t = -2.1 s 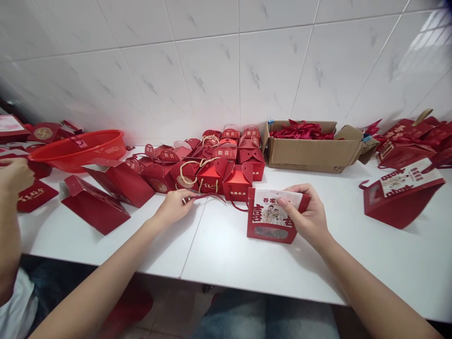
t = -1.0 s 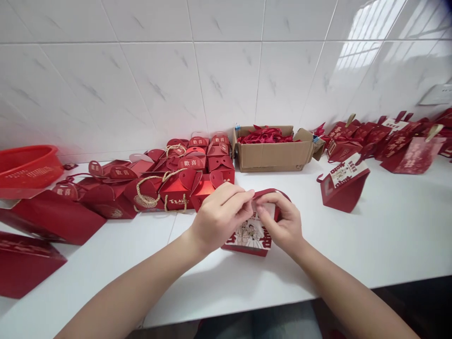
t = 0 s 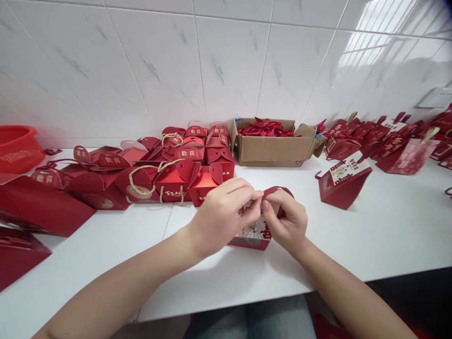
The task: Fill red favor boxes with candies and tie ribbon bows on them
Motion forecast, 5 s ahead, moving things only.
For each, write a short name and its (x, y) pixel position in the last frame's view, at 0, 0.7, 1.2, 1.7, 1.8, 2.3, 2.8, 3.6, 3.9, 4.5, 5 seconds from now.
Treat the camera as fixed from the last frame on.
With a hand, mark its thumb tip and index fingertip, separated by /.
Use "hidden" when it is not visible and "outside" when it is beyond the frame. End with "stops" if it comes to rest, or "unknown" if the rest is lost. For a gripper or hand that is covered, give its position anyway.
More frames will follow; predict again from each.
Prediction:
red favor box with white illustrated flap: (253, 231) (246, 228) (254, 227) (252, 230) (247, 228) (248, 226) (249, 224) (246, 225) (248, 226) (248, 226) (248, 221)
dark red handle strap: (278, 189) (272, 188) (290, 230) (276, 266) (255, 267) (252, 259) (251, 263) (246, 259) (255, 249) (256, 249) (287, 212)
left hand: (259, 200)/(262, 204) (260, 202)/(268, 199) (257, 200)/(265, 207) (255, 203)/(262, 216) (249, 205)/(255, 219) (244, 207)/(249, 217) (244, 212)/(250, 220) (242, 210)/(249, 217) (244, 206)/(251, 213) (241, 201)/(248, 210) (246, 198)/(245, 199)
right hand: (265, 203)/(259, 206) (264, 206)/(258, 205) (264, 204)/(258, 200) (264, 203)/(258, 201) (264, 201)/(258, 197) (255, 211)/(265, 197) (253, 210)/(256, 197) (252, 211)/(254, 202) (251, 211)/(255, 203) (252, 213)/(253, 205) (255, 207)/(258, 200)

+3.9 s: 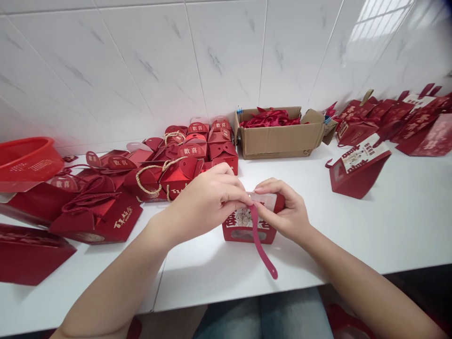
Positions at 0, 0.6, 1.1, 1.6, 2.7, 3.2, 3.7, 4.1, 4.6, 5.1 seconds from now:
red favor box with white illustrated flap: (251, 220) (250, 221) (251, 215) (261, 213) (283, 212) (277, 211) (273, 209) (270, 210) (263, 219) (261, 219)
dark red handle strap: (258, 244) (260, 244) (292, 204) (279, 174) (283, 197) (288, 188) (290, 188) (290, 190) (284, 189) (280, 195)
left hand: (245, 200)/(253, 207) (243, 195)/(250, 204) (248, 192)/(247, 193) (259, 190)/(258, 195) (267, 208)/(270, 214) (265, 203)/(265, 205) (263, 200)/(264, 205) (260, 200)/(260, 200) stops
right hand: (254, 205)/(257, 197) (255, 206)/(255, 199) (258, 201)/(260, 193) (285, 179)/(305, 171) (276, 198)/(268, 185) (279, 185)/(271, 188) (281, 186)/(271, 194) (284, 188)/(269, 197) (279, 184)/(267, 195) (272, 193)/(266, 189)

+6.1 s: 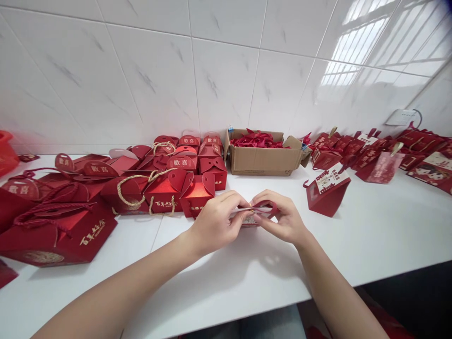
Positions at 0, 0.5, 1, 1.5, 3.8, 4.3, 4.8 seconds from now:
red favor box with white illustrated flap: (251, 217) (249, 217) (248, 231) (261, 225) hidden (332, 173) (332, 173)
dark red handle strap: (266, 207) (264, 210) (261, 204) (282, 197) hidden hidden (355, 158)
red floral favor box with gold characters: (6, 274) (6, 274) hidden hidden outside outside (254, 192)
left hand: (247, 209)/(247, 214) (249, 215)/(251, 212) (246, 211)/(249, 213) (254, 224)/(249, 205) unknown
right hand: (253, 217)/(253, 212) (249, 222)/(250, 215) (245, 227)/(252, 215) (271, 239)/(273, 213) unknown

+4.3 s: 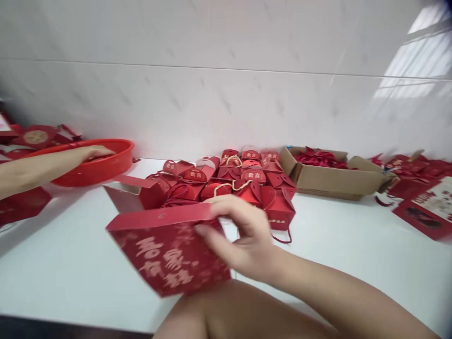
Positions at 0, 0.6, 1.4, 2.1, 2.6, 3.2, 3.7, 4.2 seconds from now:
red floral favor box with gold characters: (172, 250) (344, 208) (352, 213) (342, 218) (339, 226) (347, 252) (345, 254) hidden
cardboard box of red ribbons: (332, 173) (332, 173) (332, 173) (332, 173) (332, 173) (325, 169) (373, 199) (404, 200)
right hand: (202, 231)/(204, 228) (363, 195)/(367, 186) (354, 200)/(349, 200) (345, 211)/(342, 204) (345, 211)/(343, 214) (330, 169)/(336, 158) (347, 206)/(350, 206) (382, 233)/(370, 224)

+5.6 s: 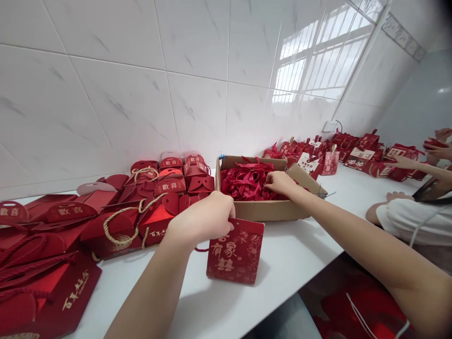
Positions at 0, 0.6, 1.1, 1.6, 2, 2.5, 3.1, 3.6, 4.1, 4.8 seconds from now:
red floral favor box with gold characters: (235, 251) (240, 224) (237, 210) (244, 231) (249, 235) (253, 232) (253, 232) (253, 232) (246, 229) (245, 227)
dark red handle strap: hidden hidden (274, 123) (288, 158) (311, 188) (322, 246) (295, 257) (301, 243) (290, 247) (288, 248)
left hand: (225, 228)/(228, 233) (232, 201)/(234, 203) (234, 194)/(234, 193) (240, 215)/(236, 217) (268, 199)/(266, 207) (274, 214)/(276, 214) (260, 212)/(262, 216) (254, 206)/(257, 209) (239, 217)/(242, 213) (228, 203)/(237, 201)
right hand: (265, 187)/(267, 185) (260, 170)/(261, 168) (276, 135)/(274, 136) (285, 173)/(267, 181) (282, 201)/(274, 204) (280, 219)/(282, 218) (269, 218)/(270, 217) (267, 215)/(265, 212) (262, 221)/(263, 224) (264, 225)/(262, 229)

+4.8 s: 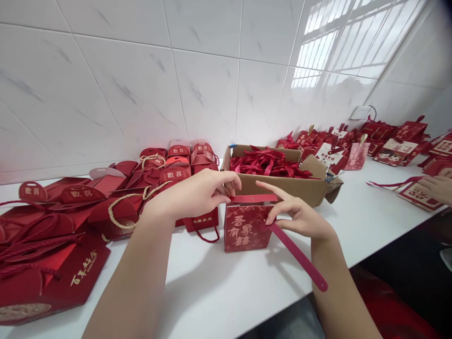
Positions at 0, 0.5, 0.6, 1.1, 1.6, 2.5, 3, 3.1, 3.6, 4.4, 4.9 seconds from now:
dark red handle strap: (297, 252) (287, 244) (287, 244) (304, 245) (302, 240) (293, 251) (269, 239) (273, 239) (275, 226) (254, 192) (251, 189)
left hand: (230, 197)/(241, 195) (241, 206)/(249, 201) (241, 207)/(245, 204) (237, 214)/(238, 214) (238, 211)/(237, 211) (236, 207)/(234, 210) (238, 210)/(242, 213) (236, 211)/(240, 215) (238, 210)/(241, 216) (247, 181)/(288, 161) (239, 173)/(252, 179)
right hand: (271, 223)/(268, 227) (267, 214)/(262, 216) (267, 215)/(262, 217) (265, 214)/(263, 217) (265, 211)/(264, 213) (270, 227)/(267, 229) (258, 208)/(254, 210) (259, 207)/(254, 209) (258, 206)/(256, 199) (251, 207)/(256, 208) (253, 213)/(259, 214)

